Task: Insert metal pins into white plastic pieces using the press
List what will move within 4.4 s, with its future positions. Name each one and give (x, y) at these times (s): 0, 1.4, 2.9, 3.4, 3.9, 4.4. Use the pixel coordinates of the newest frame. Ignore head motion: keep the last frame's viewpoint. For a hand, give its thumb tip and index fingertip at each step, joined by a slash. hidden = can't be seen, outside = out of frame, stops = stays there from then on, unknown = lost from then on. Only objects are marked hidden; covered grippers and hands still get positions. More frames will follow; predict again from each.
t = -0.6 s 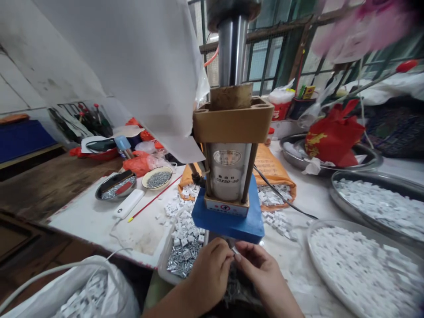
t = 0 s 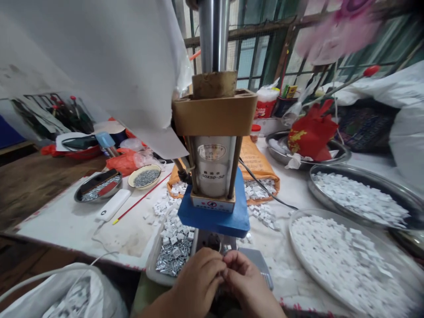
white plastic piece: hidden (215, 235) (216, 244) hidden hidden hidden
left hand: (216, 276)/(228, 274) (212, 234)/(216, 239) (210, 241)/(214, 243) (203, 231)/(212, 228) (188, 239)/(197, 238) (182, 257)/(185, 262)
right hand: (220, 268)/(224, 264) (211, 237)/(208, 235) (235, 256)/(234, 255) (212, 231)/(209, 233) (212, 238)/(210, 236) (223, 253)/(221, 245)

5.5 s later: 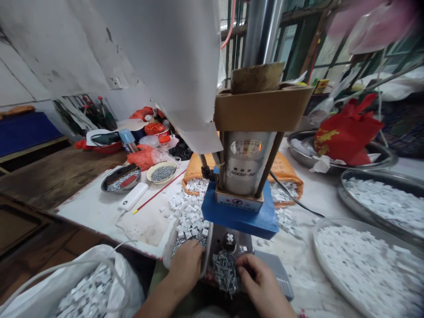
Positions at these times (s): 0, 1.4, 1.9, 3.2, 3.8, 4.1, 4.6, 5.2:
left hand: (197, 254)/(203, 258) (196, 253)/(205, 256) (196, 255)/(205, 257) (196, 256)/(205, 259) (196, 259)/(204, 259) (199, 253)/(201, 256) (231, 270)/(241, 271) (228, 264)/(233, 271)
right hand: (240, 266)/(236, 268) (242, 265)/(238, 266) (242, 266)/(238, 265) (243, 266)/(238, 267) (245, 262)/(245, 262) (244, 261)/(245, 256) (242, 262)/(242, 255) (238, 263)/(236, 254)

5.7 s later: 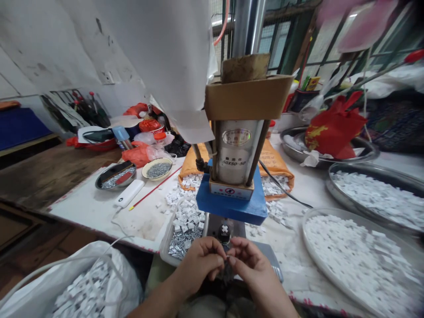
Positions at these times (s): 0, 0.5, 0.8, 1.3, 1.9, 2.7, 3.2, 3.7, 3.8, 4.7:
thin metal pin: (227, 257) (228, 251) (215, 244) (211, 245) (212, 245) (212, 245) (212, 245) (212, 246) (211, 246) (224, 239)
left hand: (223, 261)/(223, 259) (225, 254)/(228, 264) (211, 244)/(213, 250) (207, 245)/(210, 249) (208, 245)/(210, 250) (209, 246)/(211, 249) (208, 245)/(211, 250) (207, 245)/(210, 249) (207, 245)/(210, 249) (221, 236)/(221, 239)
right hand: (229, 257)/(231, 243) (231, 253)/(229, 247) (236, 248)/(234, 244) (261, 225)/(257, 222) (259, 229)/(256, 230) (259, 229)/(258, 234) (265, 225)/(261, 227) (248, 231)/(247, 233) (246, 233)/(246, 235) (240, 232)/(237, 233)

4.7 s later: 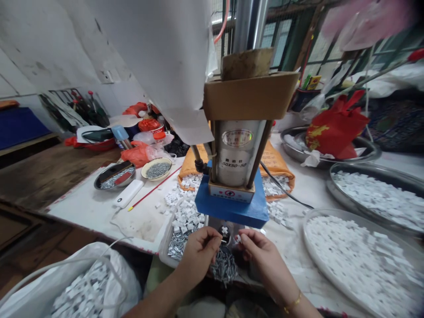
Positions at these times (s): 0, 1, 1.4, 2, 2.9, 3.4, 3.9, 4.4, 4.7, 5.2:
white plastic piece: hidden hidden (240, 245) (228, 246) (221, 224) (225, 226) (225, 228) (224, 230) (222, 225) hidden
left hand: (221, 237)/(221, 241) (214, 240)/(213, 244) (232, 246)/(239, 254) (226, 251)/(228, 245) (218, 225)/(222, 227) (222, 224)/(226, 229) (220, 231)/(226, 234) (220, 223)/(224, 225) (219, 222)/(221, 226) (190, 241)/(195, 243)
right hand: (240, 234)/(236, 235) (243, 210)/(243, 208) (235, 248)/(235, 240) (229, 249)/(229, 237) (231, 231)/(228, 228) (225, 230)/(221, 225) (260, 275)/(260, 269) (230, 237)/(226, 226) (225, 232)/(221, 228) (236, 235)/(228, 232)

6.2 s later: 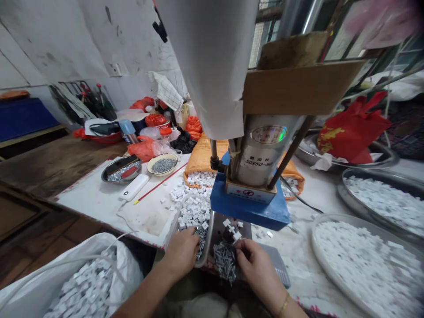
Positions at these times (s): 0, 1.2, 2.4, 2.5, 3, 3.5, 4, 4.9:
thin metal pin: hidden hidden hidden hidden hidden hidden (215, 246) (229, 259)
left hand: (196, 246)/(198, 248) (199, 246)/(201, 249) (198, 247)/(201, 251) (198, 247)/(201, 251) (195, 246)/(200, 250) (195, 247)/(203, 250) (210, 245)/(212, 249) (225, 261)/(237, 264)
right hand: (240, 250)/(237, 253) (239, 255)/(237, 255) (240, 257)/(240, 259) (240, 257)/(240, 259) (241, 258)/(240, 259) (241, 260)/(241, 261) (234, 257)/(234, 258) (228, 261)/(229, 269)

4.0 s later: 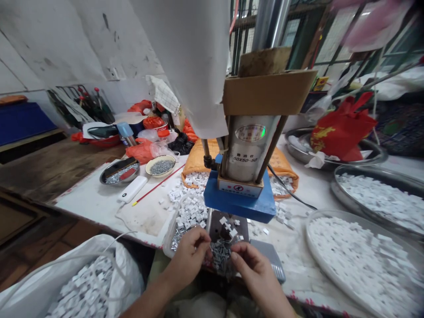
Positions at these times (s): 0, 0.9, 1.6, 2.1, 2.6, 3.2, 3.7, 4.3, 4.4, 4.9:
thin metal pin: (212, 243) (225, 255) (227, 256) (227, 257) (228, 258) (228, 258) stops
left hand: (207, 242)/(209, 247) (221, 257)/(233, 259) (222, 261)/(233, 257) (222, 261)/(234, 259) (222, 261)/(234, 259) (223, 263)/(234, 260) stops
right hand: (230, 252)/(230, 254) (224, 257)/(226, 265) (227, 253)/(230, 263) stops

